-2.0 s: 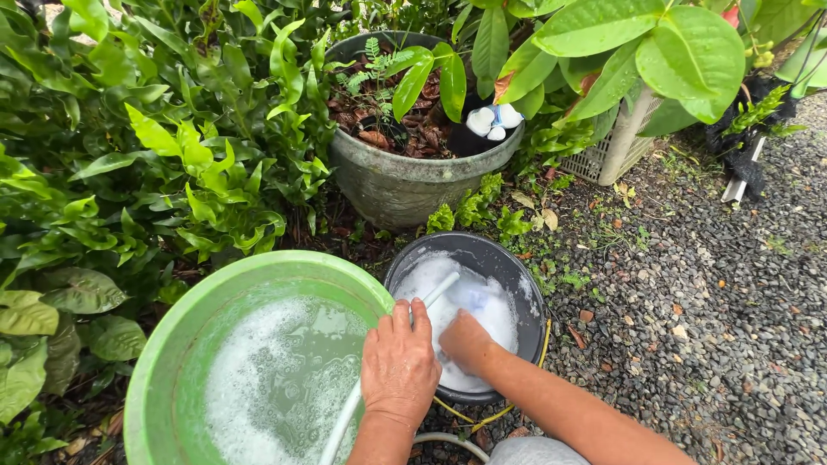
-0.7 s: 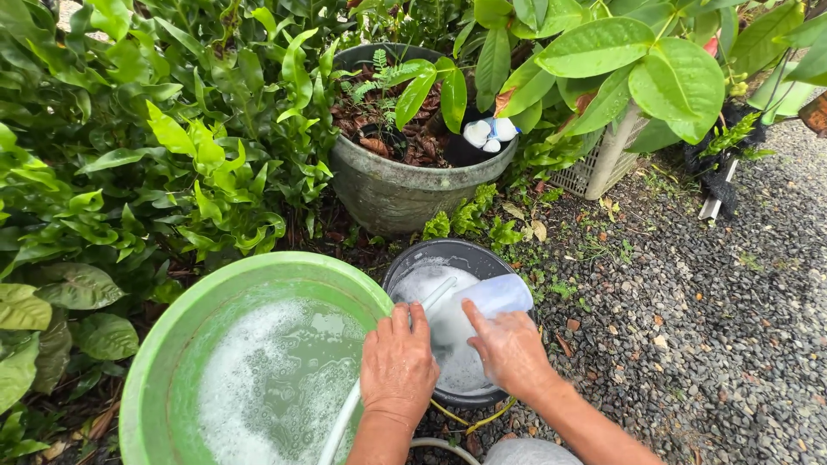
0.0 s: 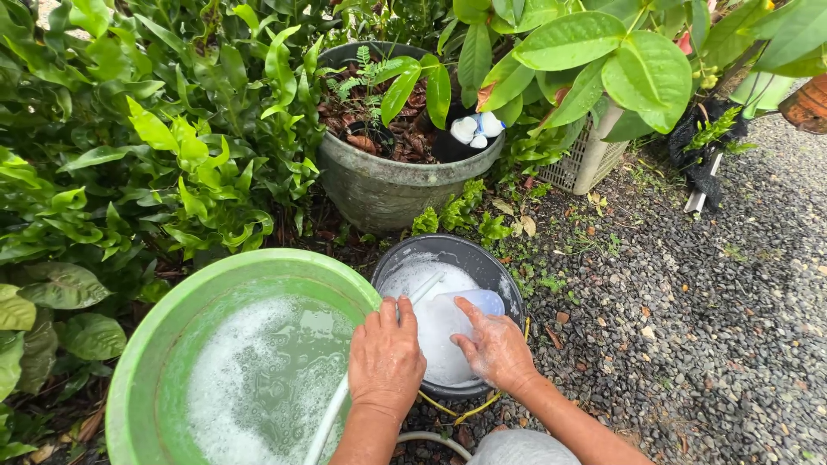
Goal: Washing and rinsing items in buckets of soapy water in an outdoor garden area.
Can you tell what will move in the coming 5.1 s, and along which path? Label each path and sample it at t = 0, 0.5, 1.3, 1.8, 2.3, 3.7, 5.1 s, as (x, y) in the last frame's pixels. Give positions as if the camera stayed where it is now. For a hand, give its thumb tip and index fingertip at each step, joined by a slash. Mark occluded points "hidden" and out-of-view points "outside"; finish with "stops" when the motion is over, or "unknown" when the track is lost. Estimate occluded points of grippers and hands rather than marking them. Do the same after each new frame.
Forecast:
translucent plastic container: (473, 306) (473, 311) (470, 313) (448, 312) hidden (502, 222) hidden
right hand: (454, 340)/(457, 298) (453, 343)/(456, 300) (454, 343)/(456, 300) (445, 333)/(453, 296) (432, 339)/(433, 330) (522, 262)/(483, 220) (440, 350)/(434, 326)

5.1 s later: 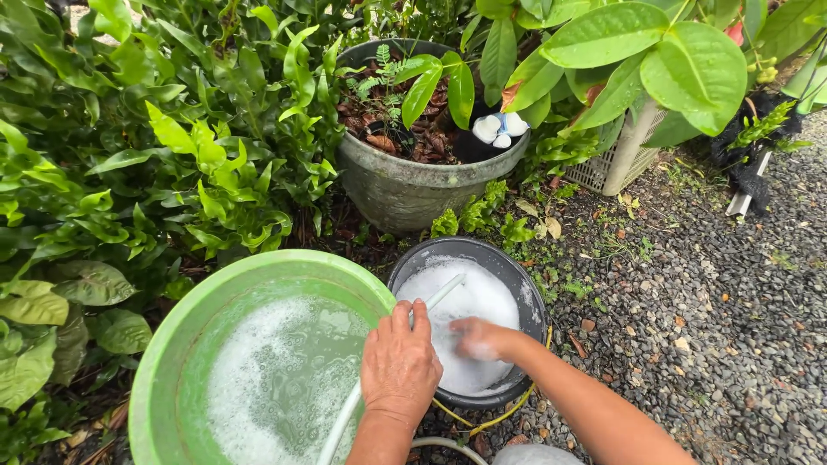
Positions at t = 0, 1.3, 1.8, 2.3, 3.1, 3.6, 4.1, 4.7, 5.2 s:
translucent plastic container: hidden (483, 302) hidden hidden (532, 243) (508, 284) hidden hidden (524, 275)
right hand: (459, 355)/(453, 331) (495, 344)/(463, 323) (441, 343)/(433, 335) (464, 350)/(450, 325) (534, 283)/(506, 241) (516, 325)/(475, 302) (444, 344)/(438, 337) (464, 352)/(456, 331) (518, 310)/(503, 268)

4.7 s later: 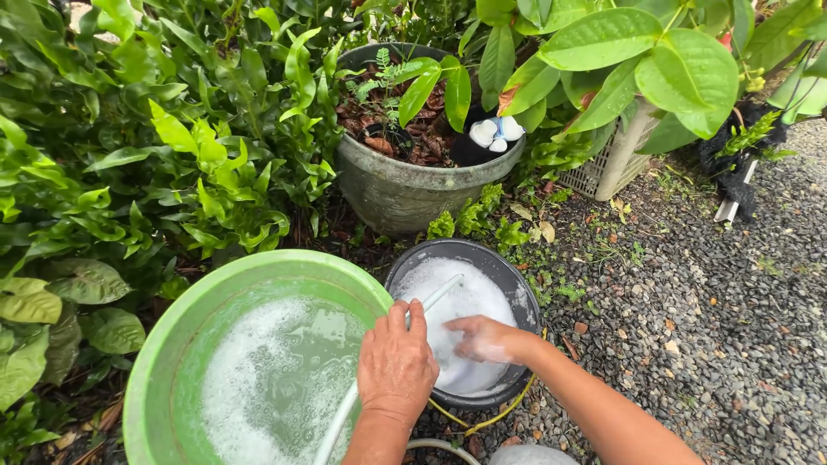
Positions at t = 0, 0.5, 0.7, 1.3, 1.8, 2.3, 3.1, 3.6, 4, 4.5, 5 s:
translucent plastic container: hidden (517, 279) (519, 250) hidden hidden (454, 343) (507, 241) (484, 321) (479, 324) (474, 328) (467, 331)
right hand: (457, 356)/(449, 334) (512, 314)/(496, 271) (516, 298)/(494, 255) (453, 360)/(439, 353) (466, 340)/(462, 337) (460, 344)/(451, 319) (497, 283)/(484, 241) (494, 363)/(460, 334) (430, 353)/(423, 346) (469, 353)/(471, 346) (488, 333)/(479, 301)

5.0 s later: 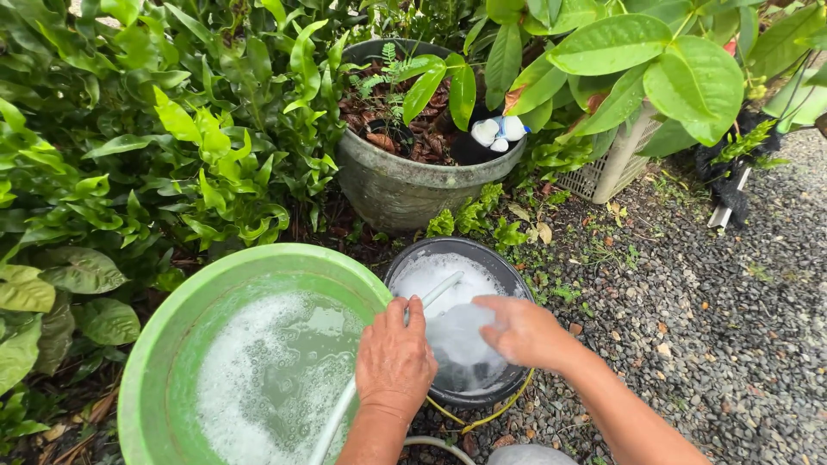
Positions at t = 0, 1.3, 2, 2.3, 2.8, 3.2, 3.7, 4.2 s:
translucent plastic container: (463, 333) hidden hidden hidden (478, 321) (508, 282) (498, 241) (441, 334)
right hand: (483, 335)/(475, 303) (456, 345)/(441, 324) (443, 353)/(449, 350) (464, 349)/(467, 349) (469, 353)/(460, 321) (506, 304)/(505, 263) (507, 295)/(481, 256) (450, 360)/(439, 354)

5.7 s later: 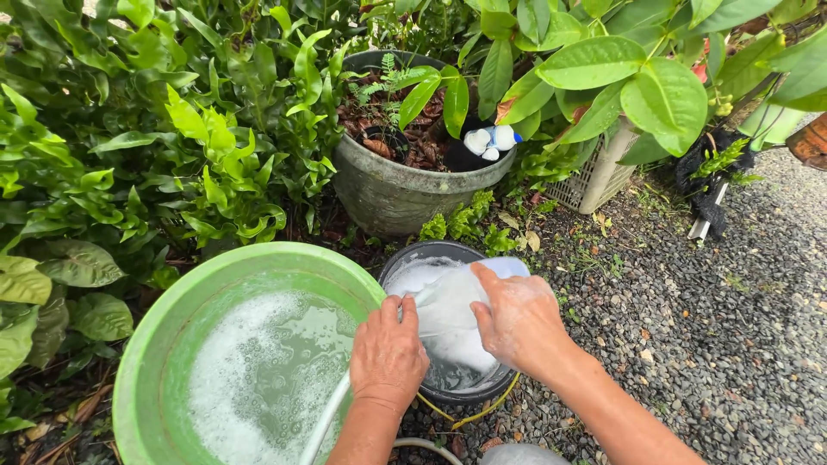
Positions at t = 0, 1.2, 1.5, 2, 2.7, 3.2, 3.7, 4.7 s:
translucent plastic container: (488, 282) hidden hidden (438, 348) (496, 229) (492, 288) (480, 303) (471, 315)
right hand: (476, 308)/(478, 267) (443, 348)/(432, 337) (455, 354)/(452, 351) (439, 340)/(436, 323) (498, 286)/(478, 241) (479, 330)/(475, 291) (470, 335)/(473, 299) (471, 339)/(473, 303)

